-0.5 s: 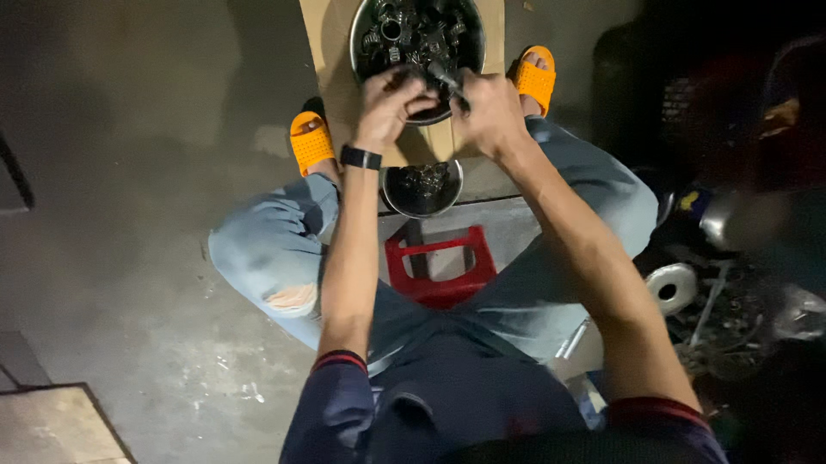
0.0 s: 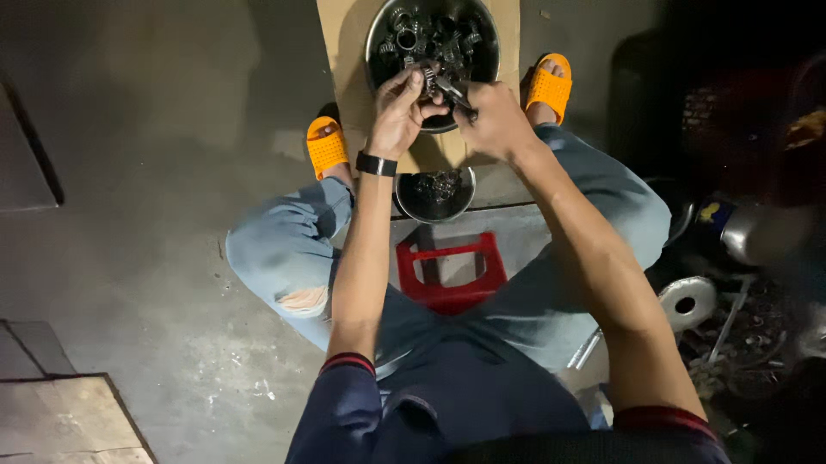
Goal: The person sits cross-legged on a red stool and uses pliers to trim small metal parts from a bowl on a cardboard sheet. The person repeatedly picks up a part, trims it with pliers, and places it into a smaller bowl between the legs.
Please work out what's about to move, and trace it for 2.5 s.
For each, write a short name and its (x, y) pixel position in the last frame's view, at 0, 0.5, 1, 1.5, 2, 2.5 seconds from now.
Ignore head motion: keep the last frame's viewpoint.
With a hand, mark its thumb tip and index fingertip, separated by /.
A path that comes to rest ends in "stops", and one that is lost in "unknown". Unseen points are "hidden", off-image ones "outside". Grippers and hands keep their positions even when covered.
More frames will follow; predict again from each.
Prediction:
left hand: (418, 80)/(432, 68) (427, 89)/(434, 80) (425, 92)/(429, 74) (430, 97)/(440, 81) (423, 86)/(430, 80) (426, 86)/(433, 79)
right hand: (461, 110)/(468, 111) (466, 118)/(473, 131) (459, 116)/(474, 125) (458, 118)/(474, 128) (456, 112)/(470, 124) (466, 114)/(487, 122)

